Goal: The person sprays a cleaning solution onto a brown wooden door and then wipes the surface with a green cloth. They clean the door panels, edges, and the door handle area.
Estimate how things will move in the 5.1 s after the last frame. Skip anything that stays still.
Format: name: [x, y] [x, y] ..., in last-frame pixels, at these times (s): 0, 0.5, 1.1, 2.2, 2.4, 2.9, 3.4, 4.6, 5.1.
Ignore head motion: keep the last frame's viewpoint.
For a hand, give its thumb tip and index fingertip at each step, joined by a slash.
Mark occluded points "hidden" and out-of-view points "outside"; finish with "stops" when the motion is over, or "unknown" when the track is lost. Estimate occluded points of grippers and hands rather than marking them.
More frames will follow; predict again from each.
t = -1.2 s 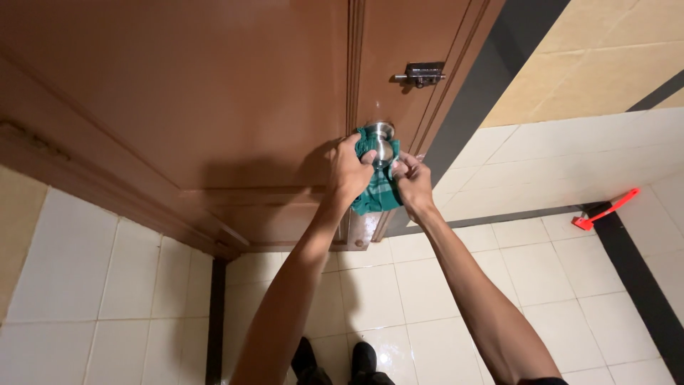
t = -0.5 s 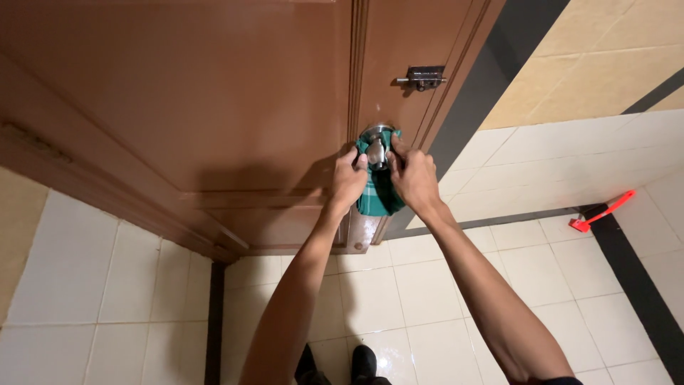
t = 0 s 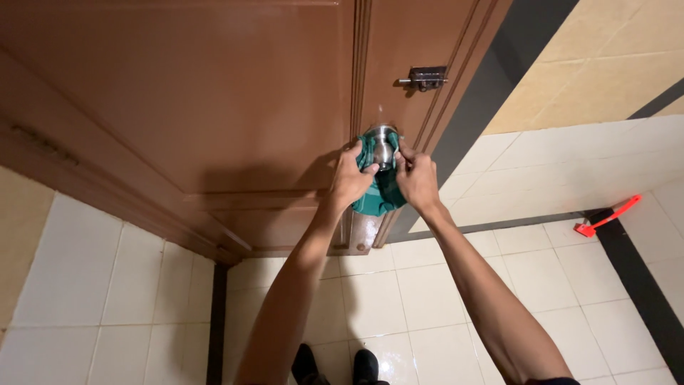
green checked cloth: [381, 189] [383, 192] [383, 195] [377, 189] [374, 186] [378, 185] [379, 192] [367, 194] [371, 199]
brown wooden door: [254, 111] [254, 111] [254, 111] [259, 109] [258, 107] [261, 108] [253, 116] [276, 107] [270, 116]
left hand: [376, 165]/[359, 139] [369, 168]/[359, 142] [370, 172]/[360, 146] [369, 171]/[362, 164] [371, 169]/[363, 164] [381, 167]/[378, 159] [378, 173]/[364, 179] [365, 176]/[353, 170] [372, 177]/[361, 167]
right hand: [399, 154]/[401, 138] [399, 156]/[399, 144] [399, 155]/[399, 145] [386, 175]/[398, 160] [378, 173]/[392, 164] [386, 171]/[389, 172] [385, 172]/[388, 169] [374, 178]/[381, 178] [383, 180]/[385, 178]

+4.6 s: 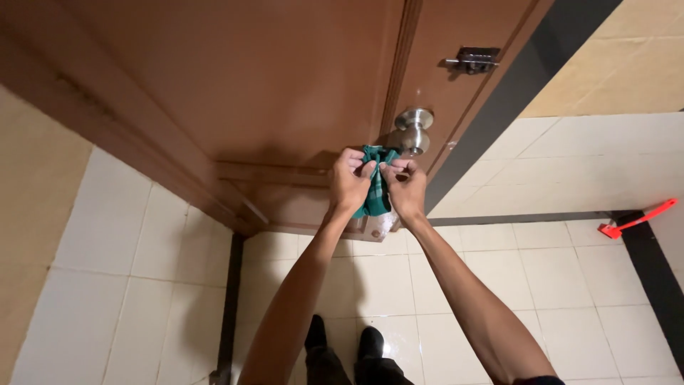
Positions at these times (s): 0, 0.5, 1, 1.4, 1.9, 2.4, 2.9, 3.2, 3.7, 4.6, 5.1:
green checked cloth: [375, 182] [379, 187] [376, 183] [375, 183] [369, 191] [362, 171] [373, 158] [375, 154] [366, 156] [365, 153] [368, 161]
brown wooden door: [282, 90] [276, 100] [268, 100] [263, 104] [260, 106] [265, 102] [258, 113] [256, 114] [253, 108] [260, 98] [260, 98]
left hand: [374, 163]/[362, 157] [381, 165]/[370, 154] [379, 170]/[369, 146] [377, 169]/[360, 142] [377, 170]/[360, 154] [355, 159]/[347, 141] [381, 152]/[370, 138] [382, 150]/[370, 133] [373, 157]/[359, 139] [369, 154]/[355, 139] [369, 154]/[353, 132]
right hand: [383, 166]/[391, 166] [392, 168]/[395, 166] [393, 166]/[391, 165] [396, 161]/[401, 150] [391, 159]/[391, 148] [396, 145]/[401, 153] [388, 162]/[396, 165] [387, 158]/[395, 164] [385, 151]/[395, 146] [385, 161]/[411, 135] [373, 161]/[396, 130]

